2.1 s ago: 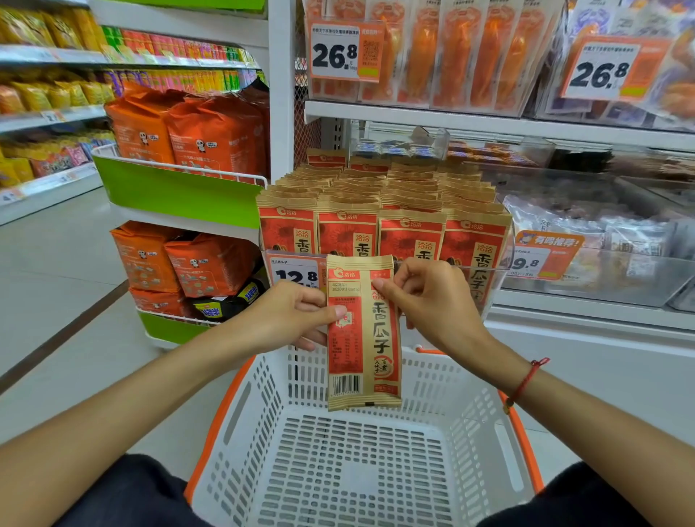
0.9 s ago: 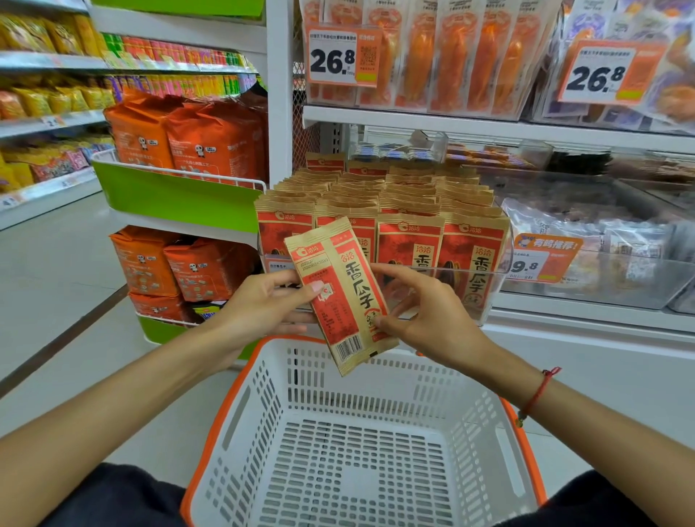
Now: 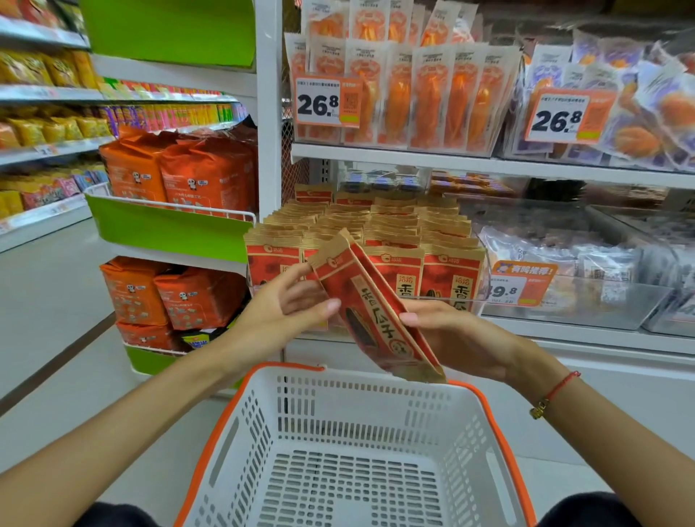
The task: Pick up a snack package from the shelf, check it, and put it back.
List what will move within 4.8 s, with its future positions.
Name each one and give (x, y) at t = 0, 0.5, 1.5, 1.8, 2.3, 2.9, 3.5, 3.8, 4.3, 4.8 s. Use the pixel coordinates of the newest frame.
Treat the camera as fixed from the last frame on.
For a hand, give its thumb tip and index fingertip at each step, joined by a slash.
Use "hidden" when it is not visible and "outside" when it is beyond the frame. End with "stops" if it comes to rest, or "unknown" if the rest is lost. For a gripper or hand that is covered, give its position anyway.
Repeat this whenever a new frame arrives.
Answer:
red and tan sunflower seed packet: (376, 310) (379, 187) (362, 182) (372, 187) (393, 245) (391, 239) (398, 252) (395, 250) hidden hidden
left hand: (338, 303)/(335, 260) (349, 183)/(336, 166) (335, 172)/(325, 151) (349, 172)/(343, 149) (377, 201)/(374, 213) (374, 193)/(369, 208) (387, 210)/(377, 222) (382, 224)/(377, 224) (392, 242)/(382, 237) (382, 247)/(381, 197)
right hand: (391, 327)/(355, 315) (395, 179)/(382, 188) (383, 194)/(378, 188) (388, 205)/(389, 195) (393, 213)/(396, 213) (429, 239)/(419, 218) (452, 246)/(435, 239) (410, 234)/(413, 217) (401, 233)/(399, 221) (395, 239)/(389, 233)

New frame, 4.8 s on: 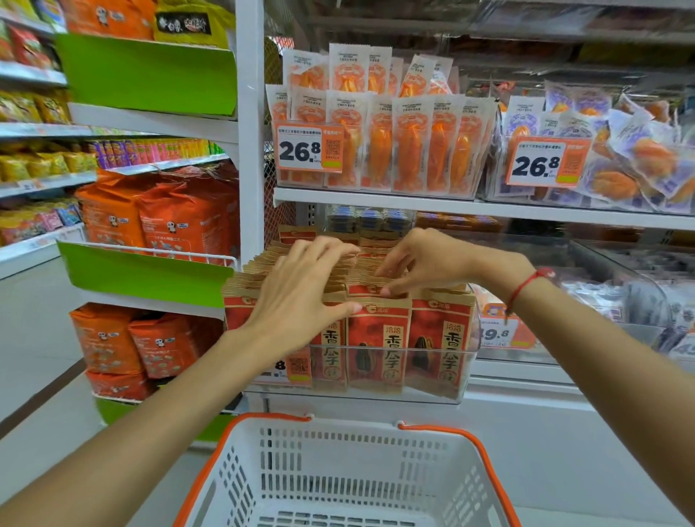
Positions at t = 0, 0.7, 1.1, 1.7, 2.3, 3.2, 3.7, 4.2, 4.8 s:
red and tan sunflower seed packet: hidden hidden (379, 292) (376, 276) (374, 247) (340, 361) (346, 371) (339, 363) (332, 343)
left hand: (366, 299)/(363, 246) (355, 275)/(358, 266) (350, 276)/(352, 280) (341, 268)/(344, 244) (356, 235)/(350, 217) (323, 346)/(324, 344) (329, 352)/(332, 342) (322, 343)/(326, 334) (306, 333)/(313, 317)
right hand: (380, 288)/(374, 280) (391, 262)/(386, 259) (379, 286)/(383, 287) (388, 237)/(385, 244) (379, 254)/(376, 224) (336, 350)/(349, 328) (373, 321)/(360, 362) (364, 334)/(357, 346) (355, 399)/(349, 325)

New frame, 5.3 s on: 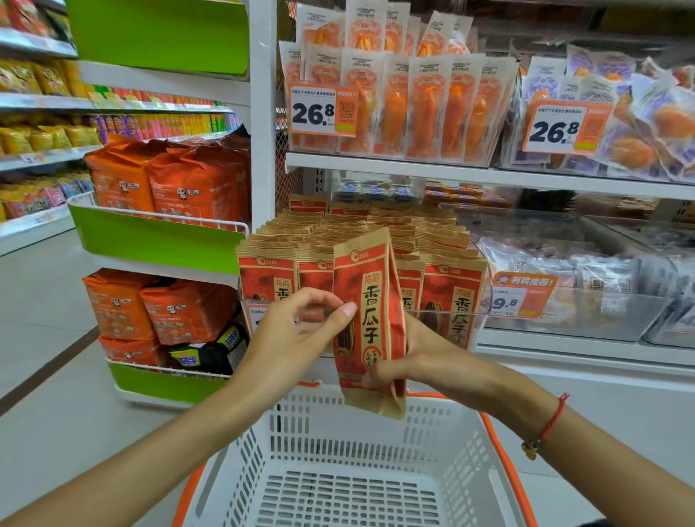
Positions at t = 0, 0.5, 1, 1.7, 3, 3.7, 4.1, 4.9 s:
red and tan sunflower seed packet: (369, 322) (336, 322) (351, 347) (361, 306) (355, 293) (384, 175) (364, 199) (387, 235)
left hand: (355, 303)/(350, 305) (353, 311)/(362, 303) (354, 322)/(366, 311) (336, 301)/(344, 291) (326, 285)/(334, 265) (365, 181)/(365, 166) (347, 197)/(351, 187) (383, 214)/(371, 204)
right hand: (360, 382)/(347, 304) (338, 376)/(361, 324) (376, 294)/(386, 313) (383, 288)/(389, 288) (379, 317)/(349, 298) (405, 159)/(398, 141) (383, 193)/(384, 185) (401, 230)/(404, 220)

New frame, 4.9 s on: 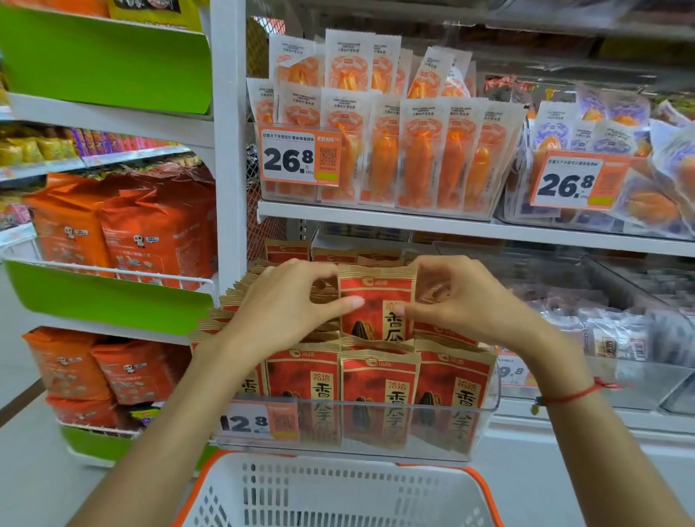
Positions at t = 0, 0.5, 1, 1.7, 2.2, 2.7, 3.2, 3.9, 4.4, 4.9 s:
red and tan sunflower seed packet: (376, 315) (376, 332) (378, 342) hidden hidden hidden hidden hidden hidden hidden
red and tan sunflower seed packet: hidden hidden hidden (378, 314) (381, 313) (381, 295) (379, 266) (328, 436) (332, 422) (350, 474)
left hand: (370, 295)/(356, 272) (368, 308)/(366, 300) (375, 319)/(365, 325) (342, 299)/(350, 284) (342, 293)/(348, 275) (353, 264)/(348, 245) (355, 272)/(355, 236) (298, 436)/(302, 400) (306, 425)/(303, 403) (328, 475)/(331, 442)
right hand: (392, 309)/(396, 295) (381, 317)/(386, 319) (387, 327)/(401, 321) (386, 302)/(392, 296) (386, 309)/(394, 310) (385, 309)/(382, 293) (397, 271)/(385, 239) (346, 424)/(340, 393) (338, 474)/(344, 406) (368, 411)/(365, 420)

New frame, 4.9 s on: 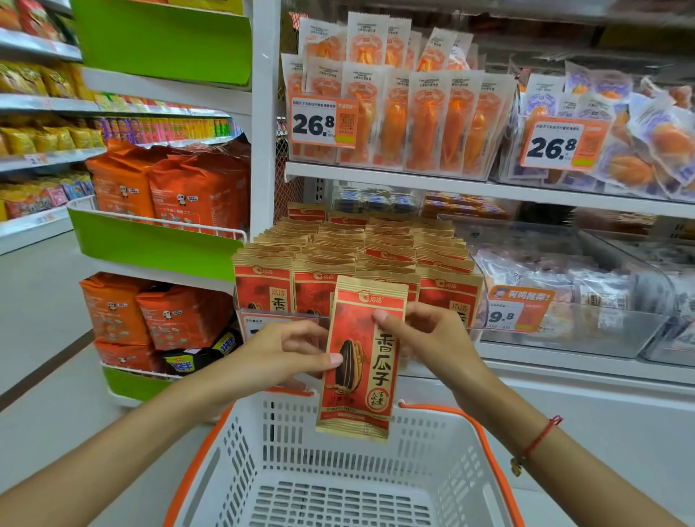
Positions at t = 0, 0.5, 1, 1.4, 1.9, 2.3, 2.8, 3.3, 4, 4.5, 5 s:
red and tan sunflower seed packet: (362, 358) (363, 358) (347, 299) (359, 315) (360, 326) (351, 300) (360, 341) (365, 345) (332, 291) (349, 286) (406, 189)
left hand: (345, 353)/(346, 338) (345, 348)/(344, 333) (326, 306)/(325, 286) (335, 311)/(336, 291) (342, 297)/(349, 289) (348, 309)/(359, 292) (338, 324)/(345, 300) (341, 327)/(350, 310) (308, 290)/(311, 273) (337, 293)/(338, 278) (362, 211)/(372, 215)
right hand: (377, 311)/(375, 322) (388, 300)/(380, 322) (365, 337)/(362, 310) (350, 355)/(341, 327) (333, 363)/(386, 347) (333, 360)/(373, 320) (385, 300)/(386, 291) (393, 295)/(393, 294) (377, 314)/(374, 284) (342, 343)/(379, 269) (422, 223)/(400, 203)

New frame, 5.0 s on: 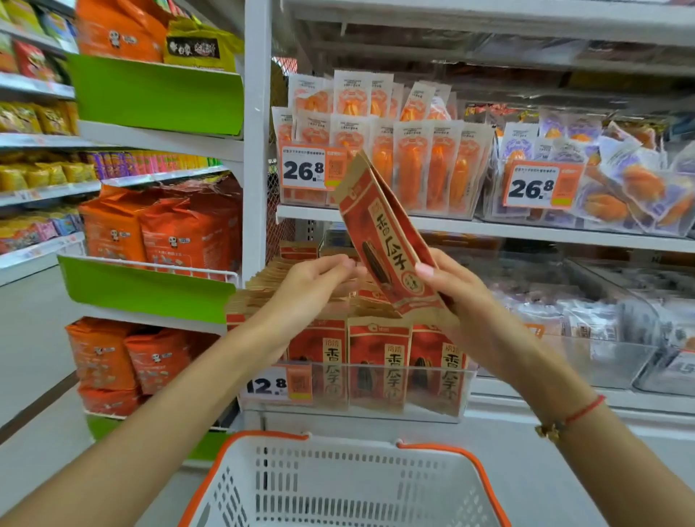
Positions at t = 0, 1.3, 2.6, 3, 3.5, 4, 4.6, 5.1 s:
red and tan sunflower seed packet: (393, 241) (374, 246) (380, 298) (378, 304) hidden hidden hidden hidden
red and tan sunflower seed packet: hidden hidden hidden hidden hidden (380, 292) (378, 285) (381, 266)
left hand: (352, 260)/(362, 261) (357, 242)/(347, 218) (366, 273)/(368, 269) (361, 282)/(360, 288) (361, 284)/(367, 287) (361, 287)/(366, 289) (345, 264)/(349, 244) (366, 260)/(356, 243)
right hand: (410, 277)/(389, 253) (386, 243)/(383, 226) (387, 288)/(393, 286) (381, 293)/(388, 292) (394, 293)/(396, 288) (391, 279)/(394, 280) (390, 276)/(396, 278) (394, 244)/(398, 222)

